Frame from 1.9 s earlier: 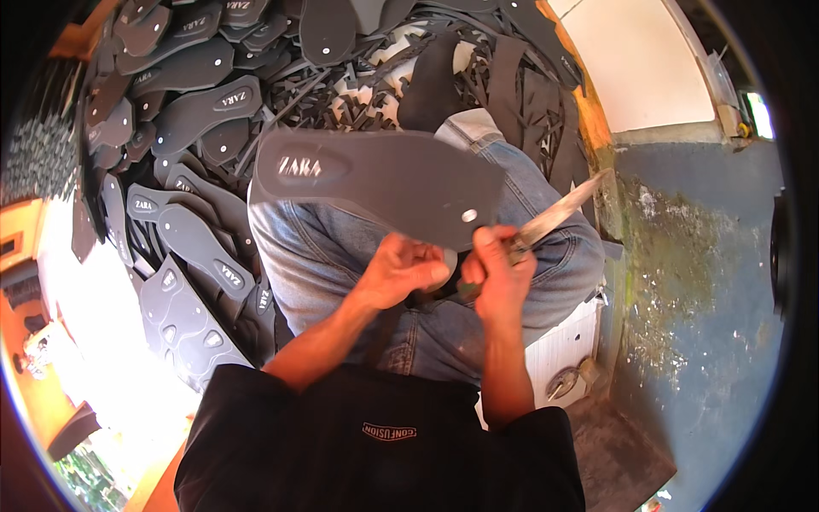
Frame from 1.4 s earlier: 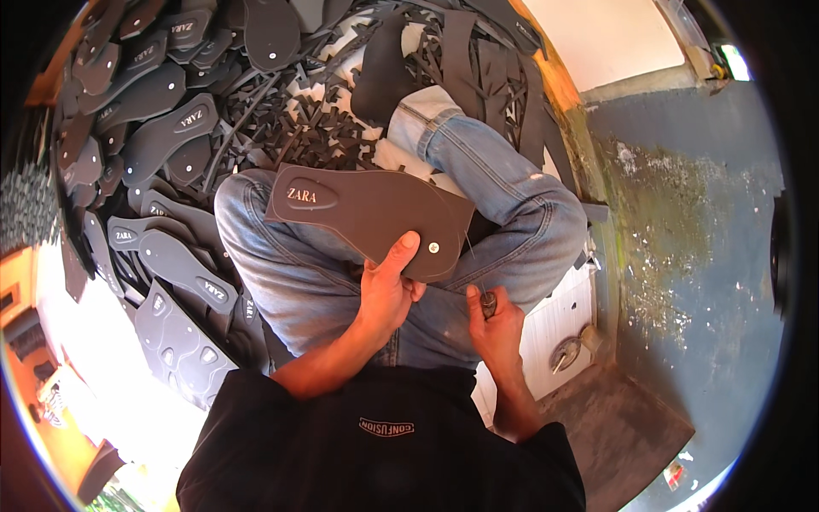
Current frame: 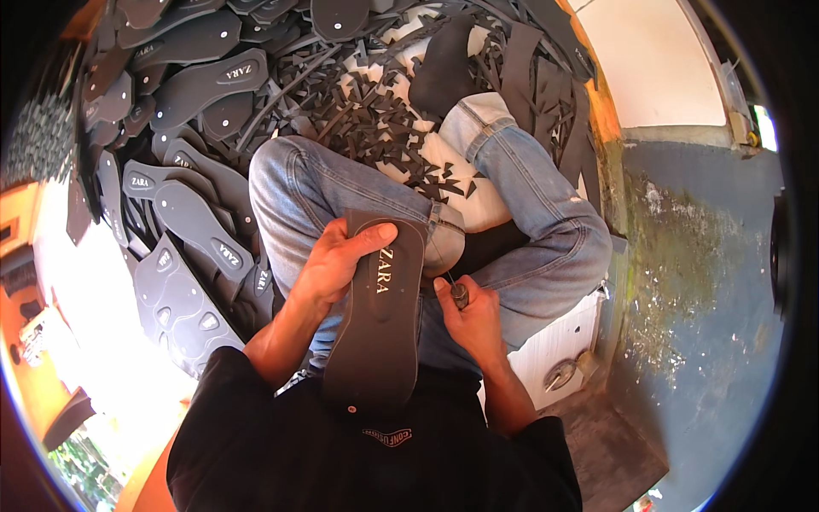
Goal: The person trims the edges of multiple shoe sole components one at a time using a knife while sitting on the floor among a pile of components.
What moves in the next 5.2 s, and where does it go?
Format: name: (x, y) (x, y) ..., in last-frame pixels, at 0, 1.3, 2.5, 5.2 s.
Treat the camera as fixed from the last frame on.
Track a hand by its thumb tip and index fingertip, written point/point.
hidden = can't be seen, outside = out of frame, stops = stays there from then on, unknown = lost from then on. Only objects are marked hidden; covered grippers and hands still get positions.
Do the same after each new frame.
knife: (456, 288) (527, 234) (490, 278) (457, 198)
black ZARA sole: (380, 314) (410, 185) (382, 230) hidden
black sheet of ZARA soles: (179, 311) (179, 311) (179, 311) (75, 309)
left hand: (390, 227)/(401, 233) (452, 212)/(461, 228) (411, 271)/(423, 283) (74, 382)/(78, 366)
right hand: (439, 283)/(457, 303) (488, 248)/(482, 271) (475, 299)/(485, 318) (437, 222)/(446, 231)

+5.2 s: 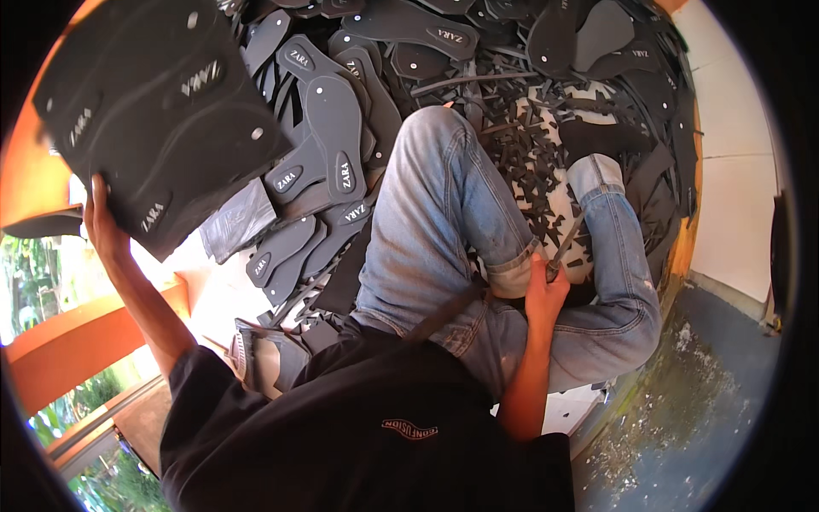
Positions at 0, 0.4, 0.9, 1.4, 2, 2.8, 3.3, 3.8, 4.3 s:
knife: (563, 248) (612, 306) (603, 297) (600, 291) (606, 291) (603, 287) (594, 333) (686, 274) (702, 275)
black sheet of ZARA soles: (160, 115) (518, 149) (533, 194) (533, 194) (533, 194) (542, 183) (563, 234) (577, 231) (563, 268)
black sheet of soles: (239, 220) (239, 220) (239, 220) (220, 183) (193, 176) (235, 187) stops
left hand: (105, 178)/(119, 168) (454, 50)/(450, 37) (217, 244)/(219, 260) (201, 238)/(209, 236) (146, 236)/(158, 233) (504, 245)/(502, 235) (491, 247)/(494, 244) (425, 146)/(448, 147) (460, 198)/(471, 198)
right hand: (539, 257)/(538, 269) (598, 286)/(584, 296) (587, 282)/(576, 292) (581, 278)/(574, 288) (579, 278)/(572, 288) (577, 277)/(568, 287) (573, 324)/(561, 325) (647, 282)/(647, 268) (683, 282)/(677, 283)

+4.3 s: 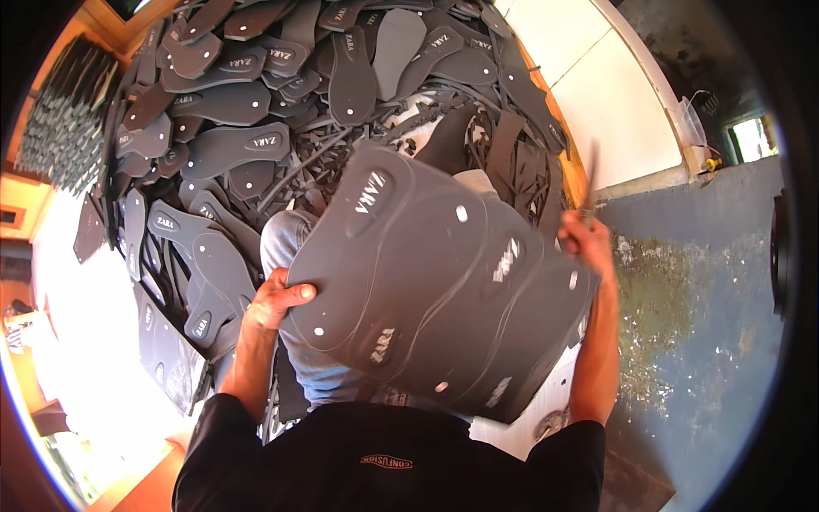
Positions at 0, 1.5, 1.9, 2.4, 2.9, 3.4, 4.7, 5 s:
knife: (589, 195) (451, 377) (444, 375) (439, 370) (434, 364) hidden hidden hidden
black sheet of ZARA soles: (442, 288) (434, 268) (429, 269) (426, 269) (425, 267) (422, 267) (429, 258) (433, 253)
left hand: (312, 292)/(326, 283) (385, 323)/(391, 315) (381, 329)/(388, 322) (378, 330)/(387, 324) (378, 332)/(384, 325) (377, 335)/(383, 327) (384, 332)/(393, 328) (393, 327)/(402, 322)
right hand: (572, 216)/(568, 220) (447, 398)/(443, 397) (439, 389)/(436, 391) (430, 379)/(432, 383) (423, 365)/(427, 362) (415, 353)/(413, 333) (377, 296)/(387, 275) (376, 290)/(387, 272)

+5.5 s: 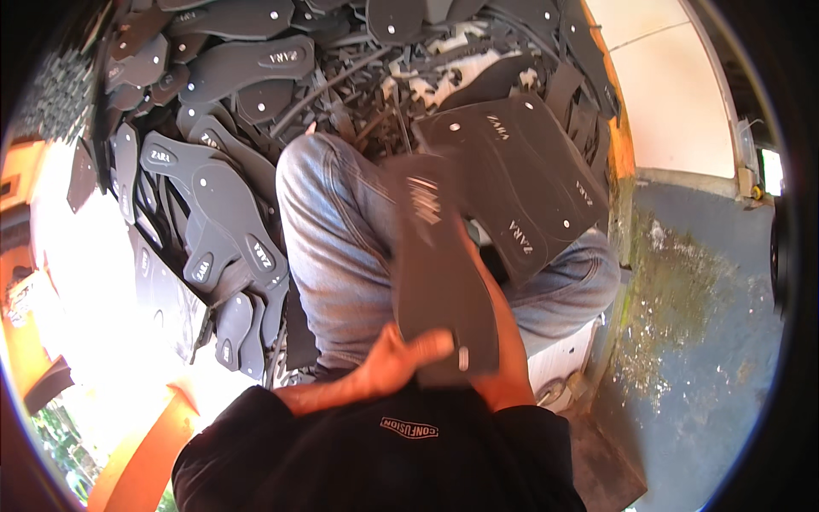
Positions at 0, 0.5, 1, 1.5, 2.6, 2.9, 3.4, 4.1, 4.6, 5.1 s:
knife: hidden (556, 176) (472, 289) (468, 248) (510, 306) (497, 275) (475, 300) (471, 250) (592, 231) (523, 294)
black ZARA sole: (439, 275) (397, 251) (399, 307) (417, 312) (448, 232) (425, 233) (397, 276) (411, 315) (440, 268) (439, 222)
left hand: (447, 338)/(453, 319) (262, 206)/(314, 202) (401, 224)/(406, 225) (438, 248)/(439, 249) (462, 263)/(470, 252) (444, 274)/(450, 263) (373, 192)/(384, 197) (448, 247)/(448, 251) (464, 226)/(473, 224) (483, 250)/(486, 240)
right hand: (374, 176)/(386, 157) (507, 222)/(495, 214) (462, 289)/(480, 309) (454, 256)/(464, 256) (499, 310)/(505, 331) (488, 279)/(495, 296) (449, 325)/(454, 338) (461, 261)/(458, 261) (552, 221)/(541, 229) (504, 299)/(509, 322)

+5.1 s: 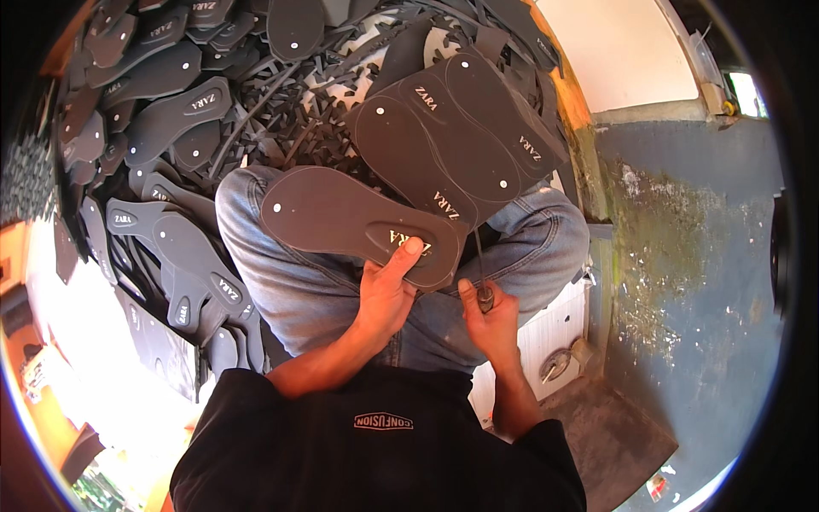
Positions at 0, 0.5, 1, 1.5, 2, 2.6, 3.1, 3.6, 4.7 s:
knife: (482, 275) (446, 260) (485, 253) (499, 266) (454, 317) (454, 321) (442, 304) (433, 299) hidden
black sheet of ZARA soles: (454, 138) (454, 138) (454, 138) (458, 140) (401, 203) (393, 201) (382, 199) stops
black ZARA sole: (362, 224) (358, 251) hidden hidden hidden hidden hidden hidden hidden
left hand: (413, 241)/(419, 230) (415, 286)/(414, 268) outside (438, 189)/(438, 199) (356, 246)/(371, 242) (361, 254)/(370, 261) (364, 258)/(372, 267) (365, 260)/(374, 266) (371, 251)/(382, 258)
right hand: (462, 284)/(475, 306) (436, 270)/(449, 276) (463, 269)/(470, 282) (470, 287)/(471, 294) (448, 344)/(445, 338) (448, 334)/(447, 335) (438, 312)/(440, 316) (418, 300)/(416, 281) (366, 241)/(374, 223)

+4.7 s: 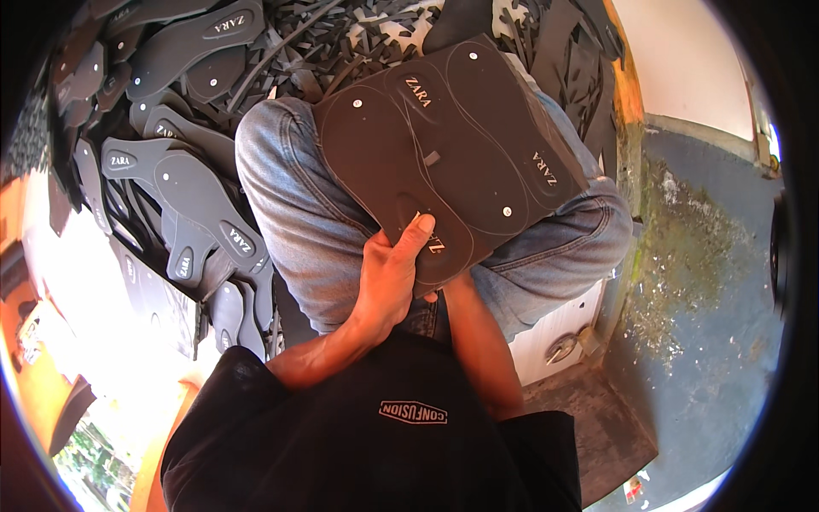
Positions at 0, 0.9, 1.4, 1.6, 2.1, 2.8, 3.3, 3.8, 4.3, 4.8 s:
knife: hidden (385, 95) (449, 118) (490, 195) (470, 253) (612, 196) (525, 213) (505, 176) (529, 264) (512, 239)
black sheet of ZARA soles: (450, 156) (475, 130) stops
black ZARA sole: hidden (384, 192) (346, 234) (377, 277) (400, 292) (432, 141) (443, 119) (443, 204) (451, 166) (437, 155)
left hand: (426, 216)/(432, 223) (408, 230)/(419, 244) (325, 267)/(341, 239) (362, 189)/(371, 187) (414, 221)/(413, 215) (488, 191)/(497, 192) (493, 128)/(498, 144) (495, 235)/(490, 232) (492, 194)/(505, 208) (484, 184)/(493, 194)
right hand: (414, 200)/(423, 181) (401, 112)/(405, 113) (380, 172)/(388, 195) (431, 234)/(436, 256) (453, 249)/(464, 262) (542, 189)/(530, 207) (514, 222)/(518, 251) (495, 176)/(498, 191) (514, 268)/(517, 290) (500, 251)/(503, 270)

